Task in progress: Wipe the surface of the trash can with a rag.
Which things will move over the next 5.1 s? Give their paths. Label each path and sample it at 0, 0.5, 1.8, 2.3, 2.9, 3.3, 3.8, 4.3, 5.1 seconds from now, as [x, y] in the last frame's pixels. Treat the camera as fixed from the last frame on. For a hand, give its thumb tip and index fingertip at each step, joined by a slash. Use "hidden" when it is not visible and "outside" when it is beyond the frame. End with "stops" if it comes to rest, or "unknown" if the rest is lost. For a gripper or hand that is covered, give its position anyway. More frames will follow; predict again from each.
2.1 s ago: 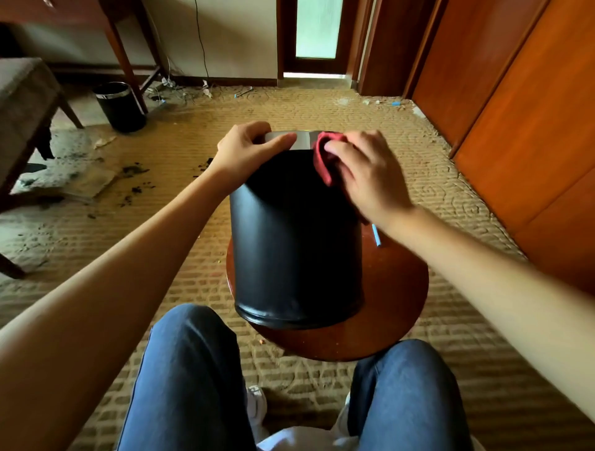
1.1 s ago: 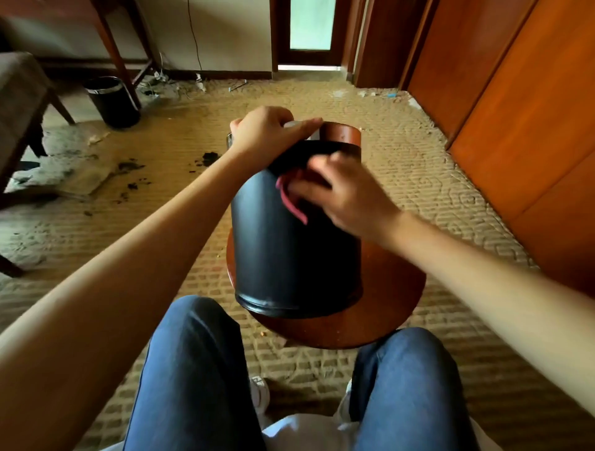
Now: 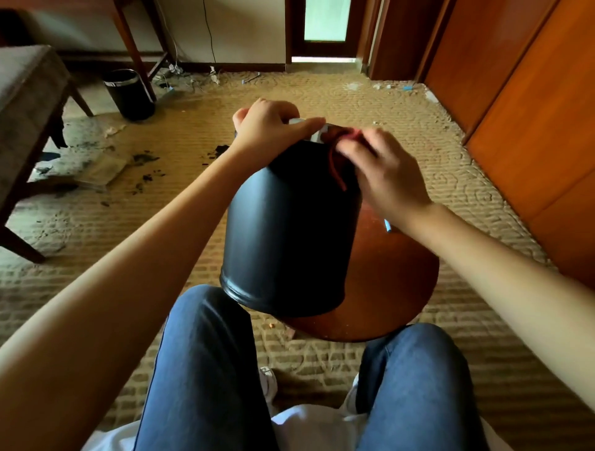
black trash can with silver rim: [293, 219] [304, 217] [347, 213] [338, 213] [334, 211] [318, 202] [306, 197] [293, 198] [308, 210]
red rag: [338, 149] [332, 232] [316, 175] [362, 171] [358, 133] [317, 271] [322, 280] [297, 275] [361, 236]
left hand: [321, 110]/[288, 132] [385, 134]/[349, 138] [373, 109]/[336, 126] [348, 115]/[316, 137] [354, 105]/[320, 129] [351, 107]/[326, 114] [341, 108]/[315, 109] [306, 113]/[285, 117] [372, 121]/[360, 122]
right hand: [354, 159]/[339, 142] [331, 238]/[334, 237] [346, 165]/[323, 168] [376, 175]/[363, 164] [378, 138]/[360, 125] [335, 267]/[317, 269] [336, 275]/[322, 275] [309, 275]/[296, 273] [367, 236]/[352, 233]

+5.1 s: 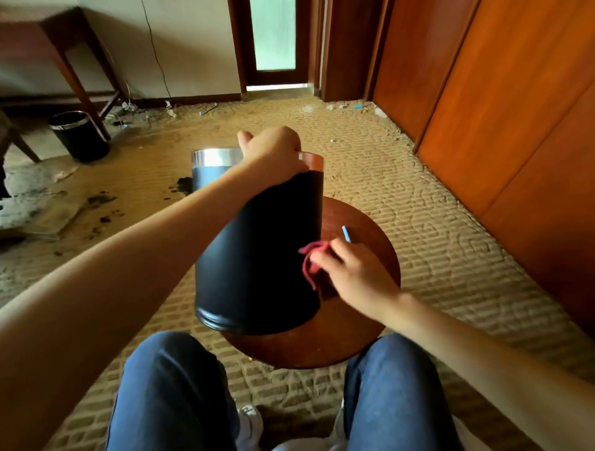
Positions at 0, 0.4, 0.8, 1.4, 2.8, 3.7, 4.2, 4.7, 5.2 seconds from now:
black trash can with silver rim: [259, 242] [290, 245] [269, 233] [270, 238] [258, 267] [251, 256] [247, 252] [247, 259] [260, 268]
red rag: [313, 261] [360, 170] [282, 270] [270, 295] [294, 201] [281, 338] [269, 318] [267, 301] [336, 258]
left hand: [308, 151]/[298, 153] [302, 170]/[296, 164] [279, 135]/[269, 145] [286, 144]/[263, 157] [265, 201]/[247, 205] [242, 180]/[223, 188] [234, 177]/[217, 184] [269, 169]/[251, 174] [315, 171]/[289, 181]
right hand: [319, 261]/[304, 259] [363, 169]/[383, 133] [294, 278]/[282, 279] [287, 294]/[274, 290] [319, 202]/[303, 188] [278, 354]/[270, 352] [254, 350]/[253, 353] [261, 314]/[251, 322] [354, 257]/[337, 240]

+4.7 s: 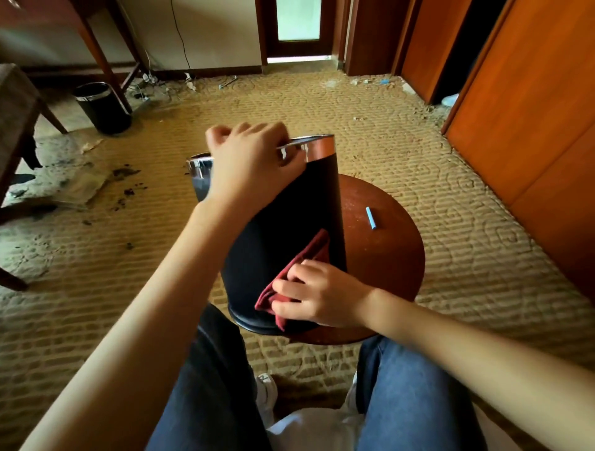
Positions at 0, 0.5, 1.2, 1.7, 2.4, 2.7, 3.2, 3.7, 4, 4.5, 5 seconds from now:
black trash can with silver rim: [277, 234] [288, 245] [335, 226] [327, 214] [318, 212] [325, 213] [308, 212] [299, 212] [293, 219] [279, 215] [278, 215]
red rag: [294, 277] [365, 238] [388, 128] [323, 267] [350, 287] [285, 253] [342, 285] [324, 216] [329, 248] [320, 300] [264, 293]
left hand: [304, 142]/[284, 147] [349, 146]/[322, 155] [358, 121]/[335, 138] [335, 110]/[329, 126] [321, 107]/[313, 124] [332, 107]/[319, 126] [295, 116]/[283, 137] [301, 104]/[286, 126] [301, 111]/[287, 130] [301, 110]/[281, 122] [298, 111]/[287, 126]
right hand: [287, 289]/[277, 296] [383, 238]/[366, 219] [391, 115]/[414, 99] [317, 295]/[306, 294] [354, 285]/[345, 285] [274, 295]/[277, 299] [351, 281]/[342, 279] [341, 214]/[330, 205] [334, 252]/[333, 253] [327, 295]/[319, 291] [269, 297]/[262, 295]

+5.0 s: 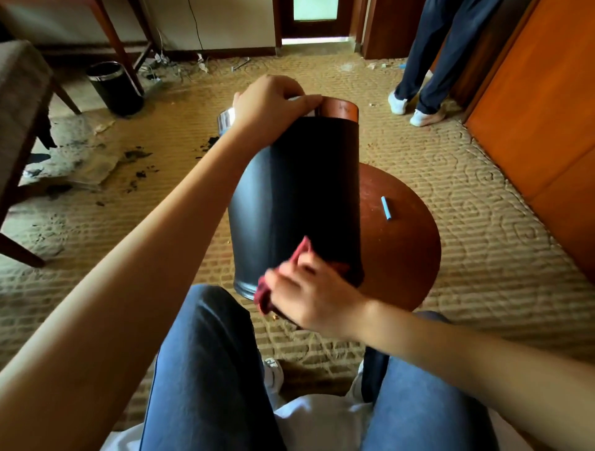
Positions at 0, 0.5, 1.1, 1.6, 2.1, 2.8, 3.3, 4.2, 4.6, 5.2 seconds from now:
black trash can with silver rim: [294, 201] [294, 206] [292, 209] [297, 208] [357, 202] [335, 196] [334, 198] [314, 191] [307, 195] [324, 197]
red rag: [277, 281] [255, 290] [273, 297] [405, 202] [441, 181] [331, 236] [351, 137] [398, 255] [377, 218] [286, 256]
left hand: [320, 90]/[307, 106] [316, 94]/[302, 115] [316, 98]/[296, 124] [351, 94]/[321, 109] [356, 108]/[334, 122] [331, 89]/[313, 119] [330, 84]/[311, 118] [315, 87]/[294, 106] [310, 91]/[285, 112] [340, 98]/[311, 118]
right hand: [283, 285]/[275, 282] [276, 287]/[271, 283] [293, 289]/[287, 291] [416, 205]/[403, 179] [449, 178]/[453, 151] [329, 268]/[324, 263] [349, 160]/[346, 127] [393, 215]/[380, 212] [372, 238]/[375, 209] [286, 288]/[283, 287]

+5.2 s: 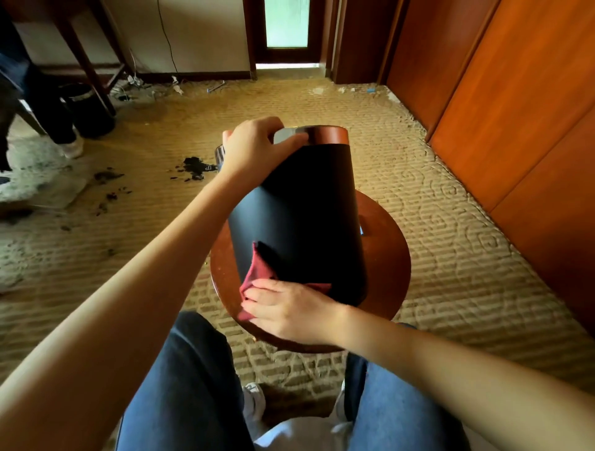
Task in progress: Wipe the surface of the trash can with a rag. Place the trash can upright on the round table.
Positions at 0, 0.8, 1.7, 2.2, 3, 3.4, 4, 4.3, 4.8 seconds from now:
black trash can with silver rim: [294, 219] [303, 231] [271, 231] [264, 229] [280, 184] [281, 177] [276, 190] stops
red rag: [260, 277] [365, 146] [340, 259] [334, 273] [314, 244] [314, 235] [362, 255] [347, 265] [346, 277]
left hand: [304, 128]/[278, 146] [346, 122]/[318, 142] [275, 127]/[252, 146] [289, 125]/[268, 138] [308, 145]/[293, 147] [306, 178]/[292, 178] [363, 228]/[356, 239] [338, 222]/[343, 231] [344, 214]/[351, 222]
right hand: [260, 309]/[258, 309] [376, 147]/[365, 114] [343, 233]/[335, 225] [332, 257]/[325, 251] [325, 219]/[329, 202] [325, 215]/[320, 203] [362, 233]/[377, 214] [375, 250]/[381, 249] [361, 267]/[368, 265]

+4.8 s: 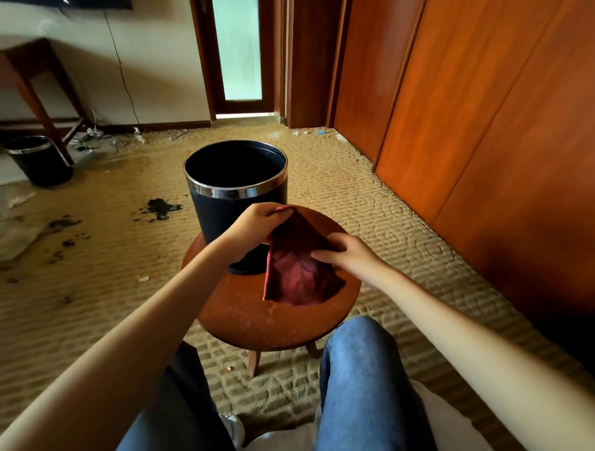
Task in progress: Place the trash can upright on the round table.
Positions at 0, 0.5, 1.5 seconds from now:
red rag: [299, 262] [319, 264] [324, 265]
left hand: [291, 211]/[297, 216] [312, 228]/[314, 243] [299, 248]/[294, 240]
right hand: [310, 253]/[317, 252] [317, 223]/[325, 243] [321, 235]/[320, 242]

